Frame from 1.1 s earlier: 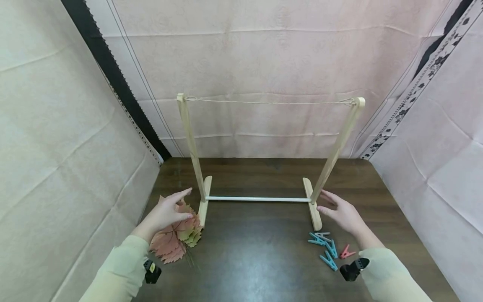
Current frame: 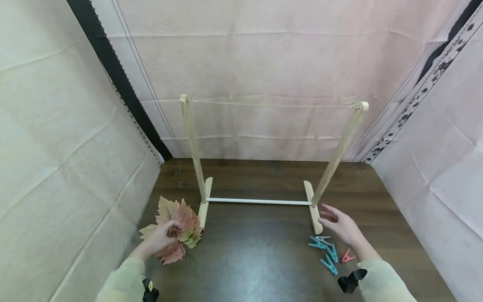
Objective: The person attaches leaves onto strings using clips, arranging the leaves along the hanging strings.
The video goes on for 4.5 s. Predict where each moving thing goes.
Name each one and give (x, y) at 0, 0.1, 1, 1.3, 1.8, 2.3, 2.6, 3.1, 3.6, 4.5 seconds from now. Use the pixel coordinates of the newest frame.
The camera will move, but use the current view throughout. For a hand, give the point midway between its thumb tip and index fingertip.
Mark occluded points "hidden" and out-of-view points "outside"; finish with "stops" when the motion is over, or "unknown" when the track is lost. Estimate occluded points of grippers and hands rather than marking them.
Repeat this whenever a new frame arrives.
orange maple leaf: (171, 220) (171, 220) (169, 222) (170, 221) (165, 221) (162, 213) (168, 206) (167, 206) (161, 200) hidden
left hand: (178, 235) (177, 238) (183, 244) (184, 243) (181, 237) (177, 224) (172, 217) (175, 219) (168, 210) (183, 190)
right hand: (318, 211) (319, 212) (320, 221) (321, 228) (321, 236) (317, 239) (313, 241) (311, 242) (308, 245) (306, 240)

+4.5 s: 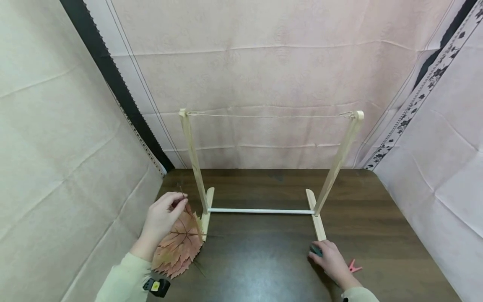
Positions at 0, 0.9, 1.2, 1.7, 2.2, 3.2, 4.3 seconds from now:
orange maple leaf: hidden (216, 214) (217, 214) (219, 205) (220, 196) (222, 178) (219, 173)
blue clothespin: (316, 250) (311, 224) (309, 216) (303, 198) (294, 184) (280, 141) (247, 100)
left hand: (184, 200) (206, 200) (212, 197) (215, 182) (216, 175) (223, 151) (222, 136)
right hand: (309, 249) (305, 222) (305, 215) (299, 196) (291, 179) (278, 132) (246, 89)

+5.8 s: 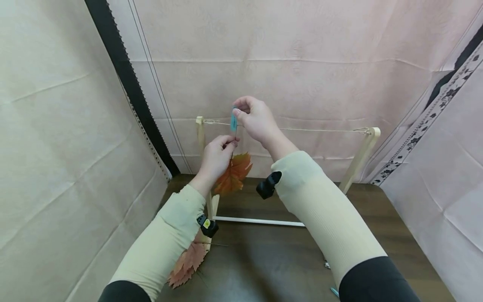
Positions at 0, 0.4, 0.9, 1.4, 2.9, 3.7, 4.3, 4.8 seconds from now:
left hand: (236, 140) (233, 140) (231, 140) (232, 139) (225, 142) (236, 165) (238, 190) (235, 202)
right hand: (232, 108) (231, 107) (231, 108) (228, 109) (253, 112) (265, 150) (283, 181) (293, 199)

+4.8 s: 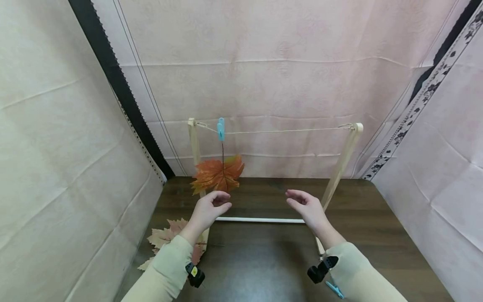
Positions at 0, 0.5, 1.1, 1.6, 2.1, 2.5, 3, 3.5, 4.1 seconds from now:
left hand: (228, 201) (223, 211) (212, 227) (209, 237) (208, 244) (210, 246) (211, 248) (211, 247) (209, 232)
right hand: (285, 196) (293, 209) (297, 232) (302, 241) (304, 245) (306, 248) (307, 251) (310, 252) (313, 253)

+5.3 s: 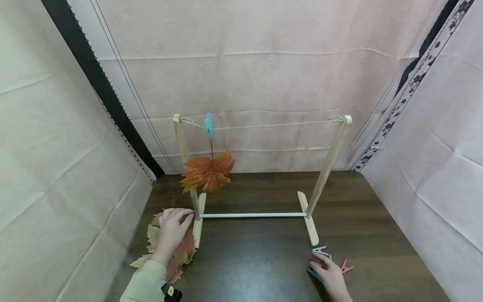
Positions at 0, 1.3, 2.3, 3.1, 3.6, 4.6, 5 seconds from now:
orange maple leaf: (180, 245) (198, 239) (214, 234) (224, 234) (230, 231) (244, 211) (243, 203)
blue clothespin: (314, 273) (302, 267) (294, 262) (298, 226) (298, 206) (293, 167) (286, 160)
left hand: (191, 214) (200, 208) (206, 208) (223, 207) (229, 205) (247, 179) (244, 169)
right hand: (310, 258) (301, 267) (287, 261) (296, 226) (295, 207) (291, 163) (284, 154)

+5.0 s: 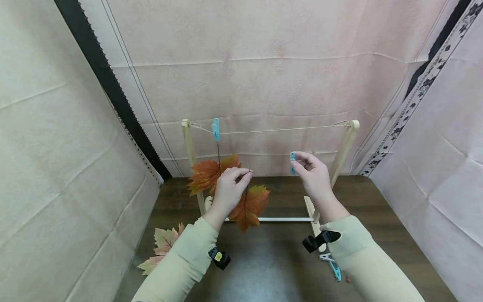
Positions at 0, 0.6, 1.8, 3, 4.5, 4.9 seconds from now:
orange maple leaf: (249, 206) (253, 191) (252, 179) stops
blue clothespin: (293, 164) (284, 141) (255, 119) (248, 126) stops
left hand: (250, 173) (252, 155) (251, 142) (249, 142) (249, 163) (251, 175)
right hand: (291, 158) (281, 134) (255, 112) (247, 120) (269, 152) (275, 168)

